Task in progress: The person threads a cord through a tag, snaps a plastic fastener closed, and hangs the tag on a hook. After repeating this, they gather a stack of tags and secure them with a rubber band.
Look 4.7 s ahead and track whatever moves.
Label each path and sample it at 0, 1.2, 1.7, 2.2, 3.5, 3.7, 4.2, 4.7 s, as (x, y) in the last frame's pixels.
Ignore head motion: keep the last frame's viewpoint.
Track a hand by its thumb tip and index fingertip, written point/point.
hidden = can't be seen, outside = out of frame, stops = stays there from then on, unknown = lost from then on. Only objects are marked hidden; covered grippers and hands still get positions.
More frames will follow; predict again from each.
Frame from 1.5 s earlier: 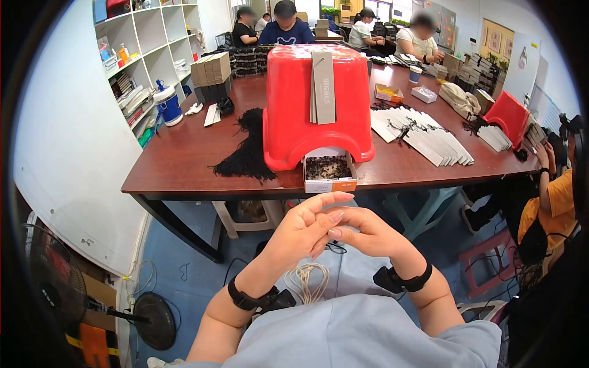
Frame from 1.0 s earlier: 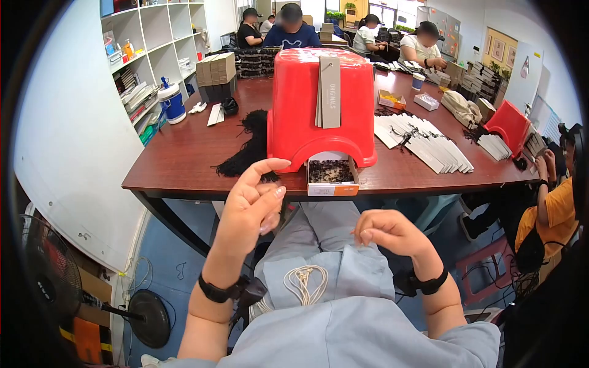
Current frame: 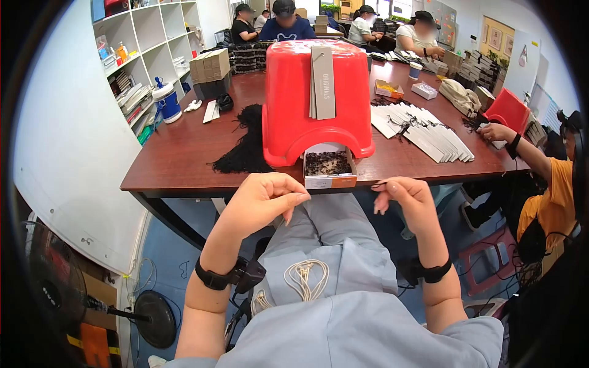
black cord: (342, 191) (345, 152) (346, 96) (351, 94) (323, 56) (327, 60) (332, 63) (346, 82)
grey paper tag: (324, 83) (324, 83) (328, 82) (325, 83) (322, 83) (318, 83) (314, 84) (316, 99)
left hand: (307, 198)/(309, 195) (336, 156)/(338, 157) (324, 115)/(322, 105) (325, 73)/(327, 86) (323, 75)/(326, 87) (321, 72)/(320, 72) (315, 72)/(315, 58) (320, 86)/(321, 74)
right hand: (390, 184)/(375, 190) (348, 154)/(340, 168) (346, 98)/(347, 103) (351, 94)/(350, 100) (328, 52)/(333, 64) (330, 63)/(337, 74) (346, 68)/(334, 67) (348, 63)/(340, 60)

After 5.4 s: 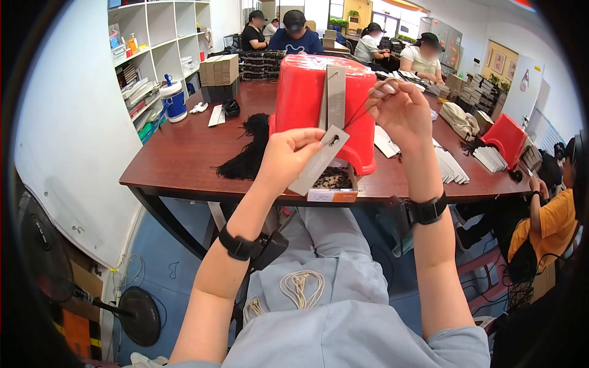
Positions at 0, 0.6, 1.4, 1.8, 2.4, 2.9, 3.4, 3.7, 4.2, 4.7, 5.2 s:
black cord: (356, 115) (365, 159) (328, 164) hidden hidden hidden hidden hidden hidden hidden hidden
grey paper tag: (319, 161) (320, 216) (342, 202) (413, 158) hidden hidden hidden hidden hidden hidden hidden
red plastic stool: (325, 112) (325, 112) (325, 112) (325, 112) (325, 112) (325, 112) (325, 112) (319, 111) (320, 99) stops
small cardboard box of black fasteners: (333, 183) (333, 183) (333, 183) (333, 183) (333, 183) (333, 183) (340, 170) (338, 176) (336, 152) (329, 146) (329, 146)
stack of grey tags with black cords: (447, 167) (447, 167) (447, 167) (447, 167) (447, 167) (447, 167) (447, 167) (447, 167) (447, 167) (452, 128) (448, 137)
left hand: (320, 143)/(325, 134) (327, 194)/(329, 183) (327, 184)/(326, 178) (312, 193)/(316, 188) (231, 151)/(232, 149) (270, 135)/(270, 132) (368, 200)/(381, 174) (345, 186)/(344, 149) (341, 168)/(340, 131) (420, 165)/(429, 157) (416, 164)/(427, 156)
right hand: (394, 83)/(389, 88) (384, 135)/(381, 127) (351, 196)/(355, 196) (415, 160)/(420, 159) (426, 166)/(430, 157) (436, 168)/(442, 160) (456, 181)/(461, 175) (456, 187)/(460, 180) (451, 184)/(455, 178) (440, 181)/(446, 173) (444, 177)/(448, 171)

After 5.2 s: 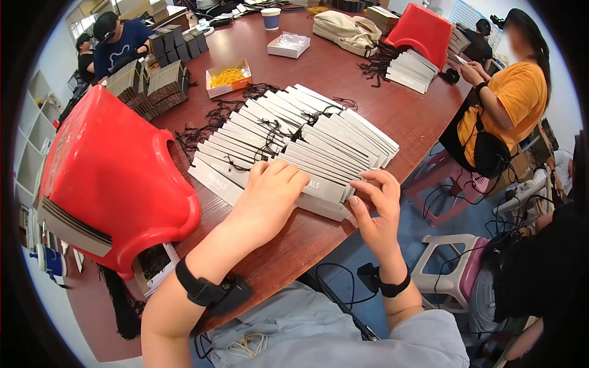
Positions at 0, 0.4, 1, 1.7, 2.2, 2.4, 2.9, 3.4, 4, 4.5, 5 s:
left hand: (290, 202)/(304, 181) (290, 191)/(310, 164) (305, 194)/(313, 176) (308, 201)/(319, 180) (315, 212)/(322, 166) (317, 212)/(320, 166) (320, 205)/(325, 162) (331, 202)/(339, 158) (330, 207)/(336, 164) (334, 208)/(341, 154) (332, 209)/(337, 159)
right hand: (351, 200)/(357, 185) (348, 200)/(351, 185) (358, 196)/(359, 177) (363, 188)/(358, 173) (364, 193)/(365, 177) (366, 190)/(371, 174) (357, 201)/(357, 191) (364, 181)/(365, 170) (376, 168)/(373, 155) (363, 183)/(360, 172) (370, 167)/(374, 152)

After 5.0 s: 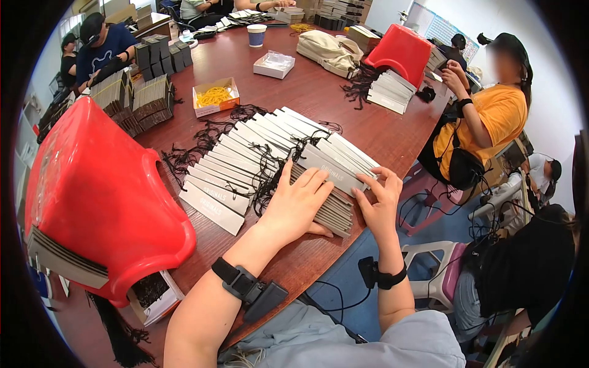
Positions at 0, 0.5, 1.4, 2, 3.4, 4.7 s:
stack of grey tags with black cords: (324, 197) (333, 204) (340, 201) (340, 200) (339, 203) (333, 211)
left hand: (325, 230)/(330, 184) (336, 236)/(343, 185) (344, 235)/(349, 186) (343, 236)/(347, 184) (343, 243)/(346, 185) (346, 250)/(350, 189)
right hand: (359, 190)/(362, 176) (366, 188)/(369, 173) (367, 199)/(370, 186) (371, 190)/(375, 175) (371, 182)/(374, 173) (367, 200)/(365, 198)

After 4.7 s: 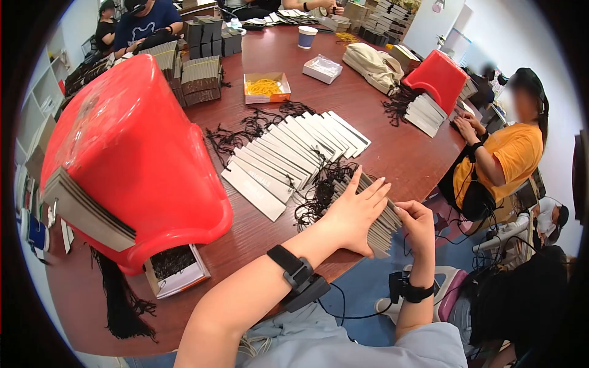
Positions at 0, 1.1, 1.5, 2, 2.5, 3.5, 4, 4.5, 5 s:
stack of grey tags with black cords: (366, 213) (341, 240) (341, 240) (339, 238) (331, 229) (349, 232) (349, 233) (355, 232) (353, 227)
grey paper tag: (253, 190) (253, 190) (260, 193) (262, 192) (259, 181) (359, 203) hidden hidden hidden
left hand: (372, 250)/(386, 195) (366, 272)/(370, 217) (360, 268)/(371, 223) (361, 272)/(368, 231) (363, 278)/(370, 224) (366, 271)/(364, 215) (369, 273)/(380, 211) (350, 255)/(366, 193) (350, 236)/(318, 170)
right hand: (397, 209)/(395, 206) (272, 209)/(285, 177) (268, 214)/(283, 180) (268, 211)/(281, 183) (273, 191)/(282, 189) (380, 214)/(373, 206) (381, 233)/(374, 212) (374, 261)/(373, 204) (373, 261)/(374, 195)

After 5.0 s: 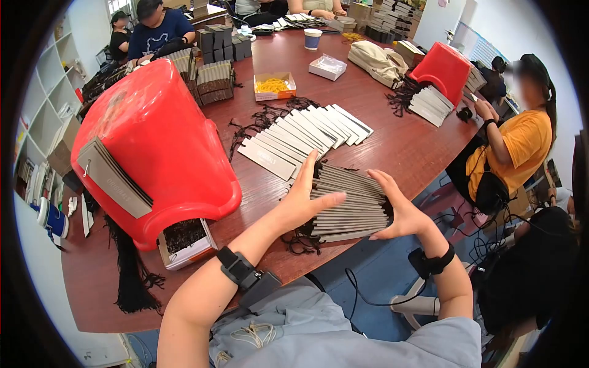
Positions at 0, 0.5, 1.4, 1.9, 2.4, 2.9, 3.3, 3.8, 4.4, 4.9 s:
stack of grey tags with black cords: (350, 203) (349, 200) (348, 195) (348, 203) (350, 195) (353, 202) (370, 214) (364, 233) (363, 238) (358, 240)
left hand: (345, 209)/(316, 151) (363, 209)/(345, 166) (378, 218)/(358, 171) (365, 198)/(342, 159) (336, 215)/(324, 148) (338, 210)/(311, 182) (349, 249)/(317, 216) (310, 204)/(301, 207) (241, 174)/(225, 172) (278, 216)/(275, 215)
right hand: (373, 239)/(370, 172) (370, 238)/(365, 174) (366, 236)/(367, 172) (364, 238)/(365, 172) (371, 217)/(364, 172) (395, 189)/(353, 196) (419, 218)/(367, 216) (422, 239)/(370, 239) (425, 243)/(382, 241) (417, 245)/(369, 245)

